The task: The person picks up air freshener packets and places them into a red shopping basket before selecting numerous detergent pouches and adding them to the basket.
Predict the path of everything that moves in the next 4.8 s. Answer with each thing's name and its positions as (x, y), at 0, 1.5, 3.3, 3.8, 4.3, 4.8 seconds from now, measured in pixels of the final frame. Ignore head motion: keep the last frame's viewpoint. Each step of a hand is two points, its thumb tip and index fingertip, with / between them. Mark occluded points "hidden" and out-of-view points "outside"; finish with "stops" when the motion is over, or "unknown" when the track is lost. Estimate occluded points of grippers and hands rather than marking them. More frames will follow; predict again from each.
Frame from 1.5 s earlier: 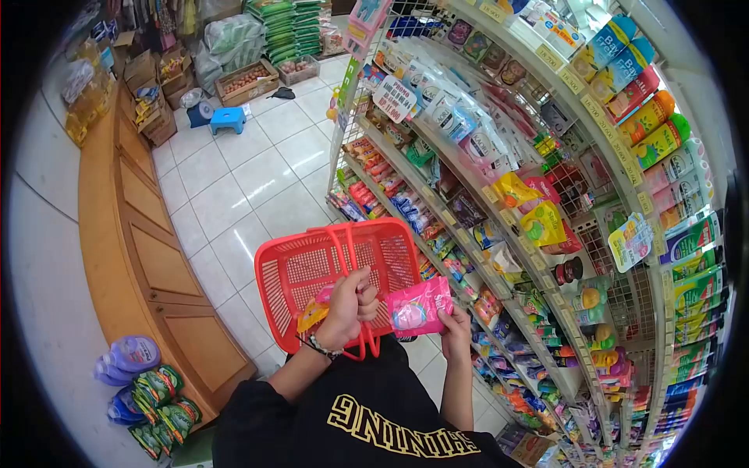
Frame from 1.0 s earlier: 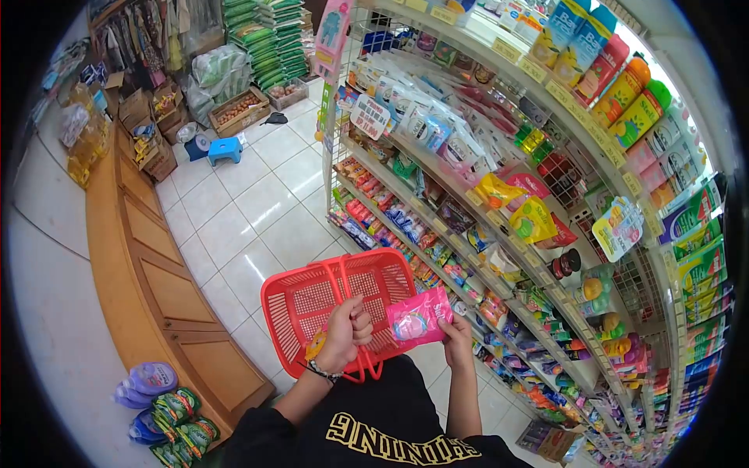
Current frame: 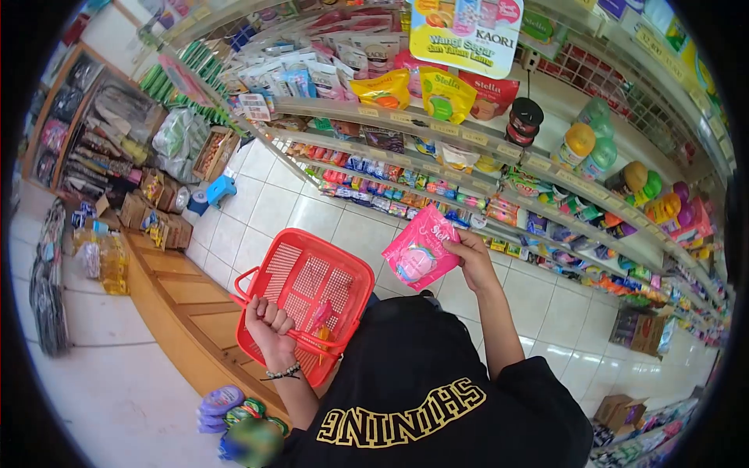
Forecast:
red shopping basket: (307, 304) (271, 301) (265, 299) stops
pink Stella air freshener packet: (421, 248) (377, 146) (363, 78) (360, 87) (333, 83) (333, 83)
left hand: (253, 296)/(260, 313) (231, 302)/(236, 315) (226, 300)/(232, 313) unknown
right hand: (446, 242)/(439, 234) (438, 150)/(436, 144) (409, 93)/(421, 65) (405, 102)/(415, 75) (370, 81)/(368, 67) (374, 68)/(370, 62)

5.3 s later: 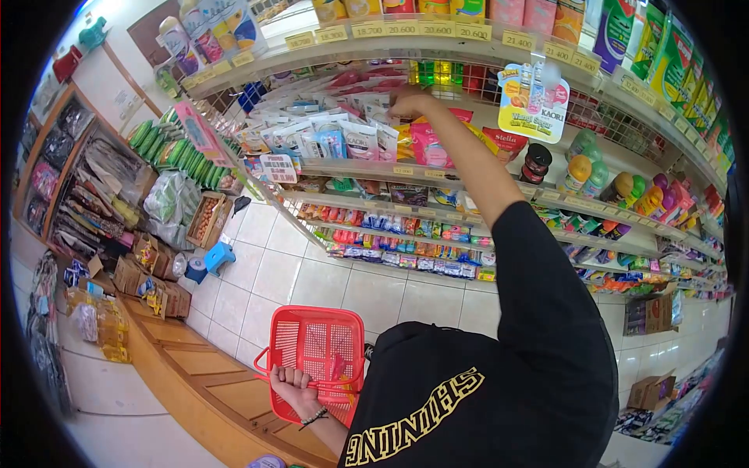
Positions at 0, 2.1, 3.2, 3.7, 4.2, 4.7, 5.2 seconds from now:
red shopping basket: hidden hidden (337, 305) (324, 311) (338, 312) (331, 316) (332, 318)
pink Stella air freshener packet: (338, 366) (338, 366) (338, 366) (338, 366) (337, 334) (350, 315) (373, 292)
white and pink Kaori pouches: (384, 108) (317, 208) (349, 290) (423, 317) stops
right hand: (394, 115)/(397, 105) (332, 220)/(326, 216) (326, 316)/(317, 308) (388, 305)/(382, 299) (354, 338)/(348, 337) (360, 304)/(348, 305) (381, 272)/(376, 273)

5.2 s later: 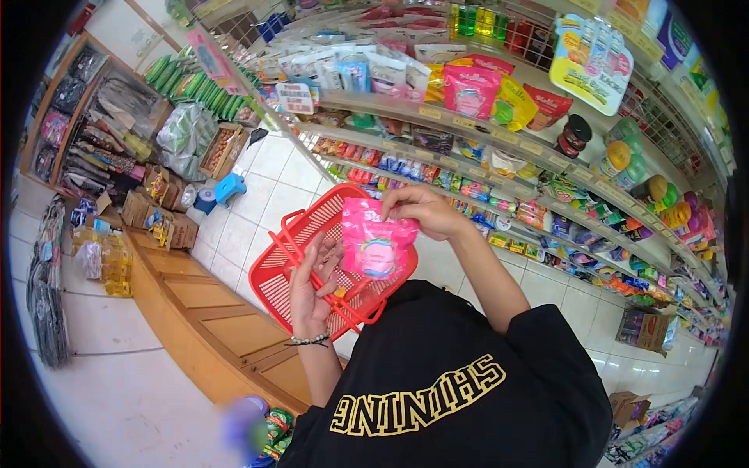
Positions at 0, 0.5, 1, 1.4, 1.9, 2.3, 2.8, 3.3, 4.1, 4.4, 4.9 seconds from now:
red shopping basket: (330, 262) (381, 254) (386, 269) (341, 294) (332, 313) (348, 304) (356, 290) (354, 296) (366, 276) (379, 265) (409, 269)
pink Stella air freshener packet: (378, 240) (394, 248) (504, 134) (480, 84) (470, 89) (467, 88) (462, 90) (464, 88) (467, 96) stops
white and pink Kaori pouches: (331, 255) (331, 255) (331, 255) (331, 255) (331, 255) (331, 255) (331, 255) (331, 255) (331, 255) (331, 255) (393, 271)
left hand: (310, 247)/(323, 235) (354, 253)/(352, 250) (342, 269)/(352, 265) (307, 287)/(316, 283) (289, 311)/(297, 305) (305, 301)/(315, 297) (315, 291)/(323, 287) (317, 292)/(323, 289) (308, 274)/(331, 282) (318, 270)/(343, 280) (351, 264)/(380, 276)
right hand: (390, 218)/(384, 219) (395, 240)/(385, 214) (500, 144)/(501, 125) (483, 82)/(483, 61) (482, 93)/(470, 70) (480, 97)/(474, 72) (476, 104)/(466, 80) (472, 108)/(470, 86) (478, 181)/(481, 171) (421, 253)/(414, 242) (393, 251)/(386, 244)

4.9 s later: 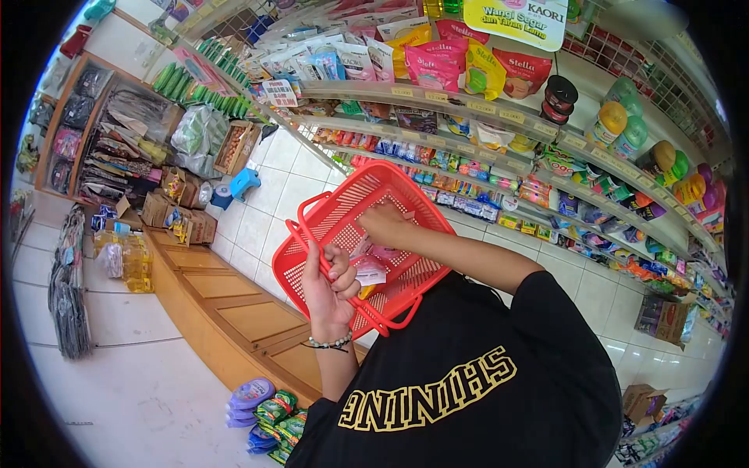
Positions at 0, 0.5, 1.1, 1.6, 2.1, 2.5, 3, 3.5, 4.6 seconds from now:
red shopping basket: (363, 246) (362, 248) (384, 251) (382, 254) (379, 245) (388, 233) (397, 228) (386, 230) (354, 233)
yellow Stella air freshener packet: (366, 290) (366, 290) (367, 294) (367, 297) (401, 239) (410, 232) (418, 220) (419, 213) (382, 222)
left hand: (307, 242)/(331, 253) (307, 244)/(330, 255) (314, 245)/(336, 257) (310, 250)/(329, 260) (321, 244)/(337, 253) (358, 238)/(370, 242) (393, 252)/(397, 254) (393, 248)/(392, 254) (371, 253)/(372, 259)
right hand: (375, 232)/(368, 225) (367, 233)/(365, 228) (343, 288)/(334, 289) (358, 294)/(353, 290) (409, 264)/(410, 257) (426, 254)/(428, 254) (441, 232)/(442, 230) (449, 228)/(448, 219) (395, 261)/(403, 235)

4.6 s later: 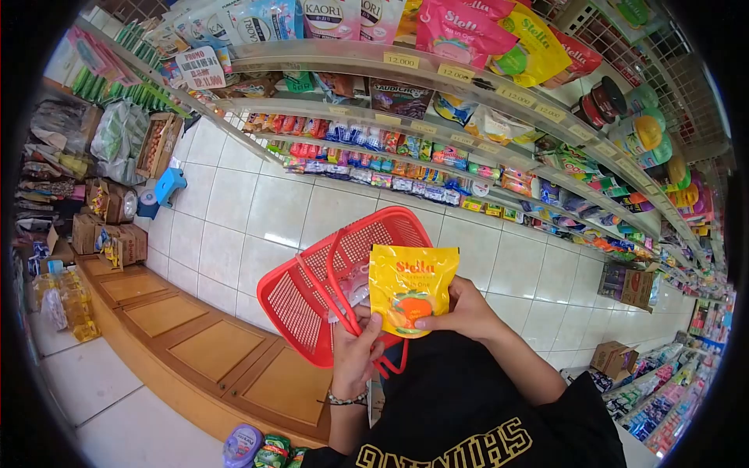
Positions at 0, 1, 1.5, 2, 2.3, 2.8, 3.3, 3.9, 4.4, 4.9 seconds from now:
red shopping basket: (342, 284) (336, 300) (328, 337) (341, 338) (329, 340) (306, 348) (315, 339) (313, 355) (305, 358) (298, 362)
yellow Stella air freshener packet: (411, 290) (376, 310) (342, 321) (342, 329) (330, 331) (313, 325) (316, 322) (310, 334) (295, 336) (287, 341)
white and pink Kaori pouches: (346, 20) (346, 20) (346, 20) (346, 20) (346, 20) (346, 20) (346, 20) (329, 2) outside outside
left hand: (374, 312)/(376, 319) (344, 332)/(342, 337) (318, 353)/(317, 348) (316, 363)/(313, 361) (307, 364)/(307, 360) (293, 359)/(291, 359) (296, 357)/(296, 359) (291, 368)/(290, 365) (279, 372)/(279, 369) (266, 377)/(269, 374)
right hand: (418, 325)/(416, 280) (500, 47)/(517, 13) (501, 16)/(494, 12) outside outside outside outside outside outside outside

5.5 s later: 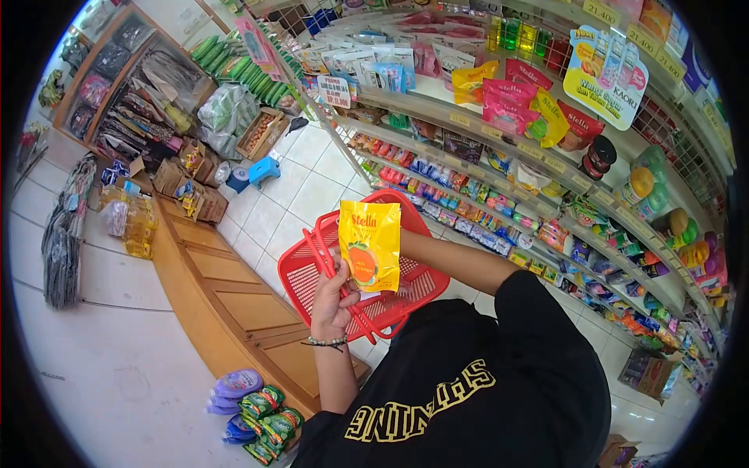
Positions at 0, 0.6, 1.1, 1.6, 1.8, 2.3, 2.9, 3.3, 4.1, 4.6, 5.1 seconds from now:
red shopping basket: (363, 269) (370, 256) (346, 253) (348, 251) (351, 250) (361, 235) (370, 201) (359, 187) (343, 236) (370, 243) (357, 234)
yellow Stella air freshener packet: (370, 246) (354, 238) (339, 231) (335, 233) (339, 231) (349, 215) (357, 166) (339, 138) (308, 157) (357, 184) (367, 194)
white and pink Kaori pouches: (368, 183) (361, 271) stops
bunch of pink and white pouches: hidden (453, 28) (453, 28) (448, 27) (451, 28) (448, 28) (444, 27) (417, 25) (350, 186) (366, 251) (366, 244)
left hand: (340, 262)/(345, 261) (331, 255)/(333, 256) (319, 248)/(321, 249) (317, 251)/(319, 249) (320, 249)/(320, 249) (329, 231)/(331, 232) (334, 183)/(343, 181) (319, 162)/(331, 153) (290, 193)/(306, 181) (327, 212)/(337, 202) (339, 214)/(341, 205)
right hand: (353, 255)/(341, 242) (403, 212)/(397, 201) (461, 67)/(452, 32) (466, 62)/(455, 41) (467, 57)/(457, 40) (462, 39)/(459, 29) outside (427, 16)/(426, 14) (387, 194)/(381, 187) (352, 238)/(334, 239) (394, 194)/(385, 188)

